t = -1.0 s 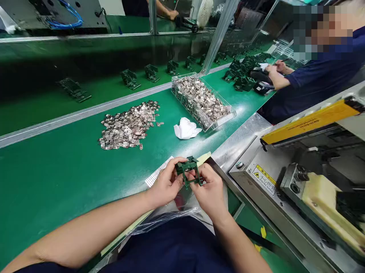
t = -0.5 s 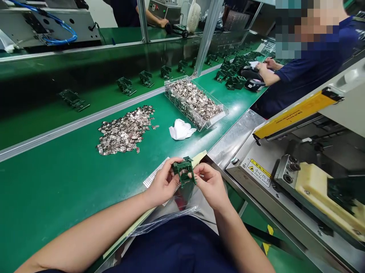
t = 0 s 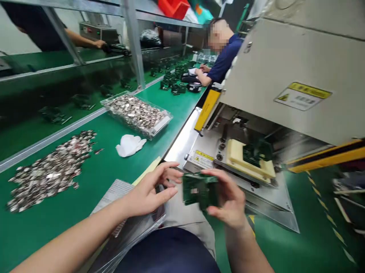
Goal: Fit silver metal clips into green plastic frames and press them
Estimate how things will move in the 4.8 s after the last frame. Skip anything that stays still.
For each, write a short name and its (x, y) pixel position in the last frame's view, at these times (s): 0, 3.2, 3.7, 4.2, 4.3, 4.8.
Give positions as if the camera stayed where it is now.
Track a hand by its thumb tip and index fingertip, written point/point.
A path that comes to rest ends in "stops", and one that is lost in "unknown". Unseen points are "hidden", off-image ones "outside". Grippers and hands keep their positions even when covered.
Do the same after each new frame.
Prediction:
silver metal clip: hidden hidden hidden (91, 161) (81, 173) (115, 187)
right hand: (209, 208)/(210, 172) (96, 152)/(96, 146) (99, 154)/(102, 155) (85, 159)/(98, 161) (80, 169)/(92, 171) (114, 185)/(119, 189)

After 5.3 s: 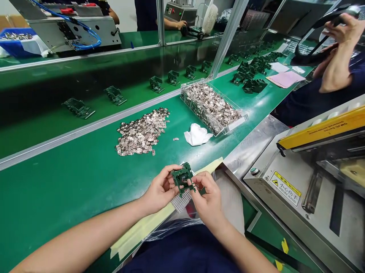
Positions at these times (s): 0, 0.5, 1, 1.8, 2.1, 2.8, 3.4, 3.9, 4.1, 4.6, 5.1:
green plastic frame: (183, 178) (183, 181) (183, 182) (184, 189) (195, 191) (194, 193) (189, 178) (189, 176) (188, 176) (185, 173) (187, 175)
left hand: (184, 188)/(182, 170) (181, 186)/(182, 173) (182, 186)/(182, 174) (185, 190)/(182, 178) (192, 192)/(191, 178) (195, 192)/(192, 179) (187, 178)/(184, 166) (188, 177)/(183, 165) (187, 177)/(182, 165) (186, 175)/(182, 164) (185, 180)/(185, 167)
right hand: (192, 181)/(189, 186) (189, 182)/(188, 187) (191, 184)/(189, 189) (189, 188)/(195, 191) (197, 193)/(205, 193) (199, 192)/(206, 195) (201, 190)/(197, 201) (193, 194)/(192, 207) (185, 202)/(190, 214) (206, 186)/(203, 189) (193, 180)/(191, 183)

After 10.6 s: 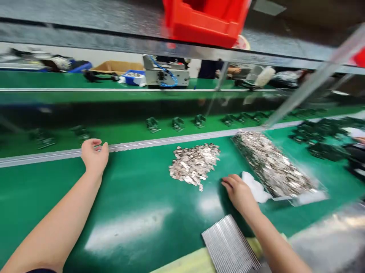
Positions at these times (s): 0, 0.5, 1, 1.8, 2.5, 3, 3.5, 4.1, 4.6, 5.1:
green plastic frame: (82, 133) (86, 133) (125, 157) (295, 264) (287, 261) (284, 263) (278, 261) outside outside (305, 258)

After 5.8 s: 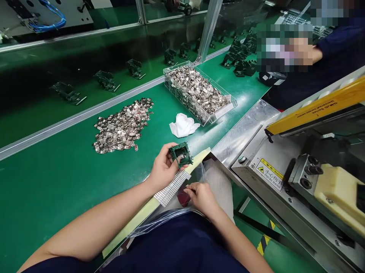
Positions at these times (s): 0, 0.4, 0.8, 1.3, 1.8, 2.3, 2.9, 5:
green plastic frame: (361, 199) (361, 199) (361, 199) (361, 199) (361, 199) (361, 199) outside (152, 63)
green plastic frame: (181, 154) (180, 155) (184, 158) (188, 159) (187, 160) (226, 194) outside hidden
left hand: (185, 157)/(178, 147) (183, 157)/(179, 147) (184, 162)/(183, 150) (183, 163)/(184, 151) (182, 164)/(184, 152) (215, 190)/(223, 176) outside (46, 104)/(15, 99)
right hand: (183, 187)/(184, 195) (200, 173)/(196, 174) (195, 162)/(189, 164) (192, 161)/(189, 161) (189, 158)/(190, 162) (231, 221)/(251, 187) outside (179, 144)/(179, 140)

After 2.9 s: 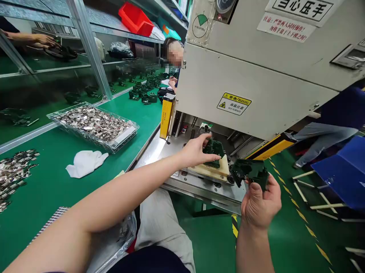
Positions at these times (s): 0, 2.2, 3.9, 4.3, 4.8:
green plastic frame: (214, 150) (36, 107) stops
green plastic frame: hidden hidden hidden outside (6, 231)
silver metal clip: hidden hidden hidden (10, 228) (39, 227)
right hand: (253, 180)/(266, 172) (50, 184)/(57, 179) (13, 197)/(22, 193) (13, 225)/(15, 225) (39, 225)/(45, 230)

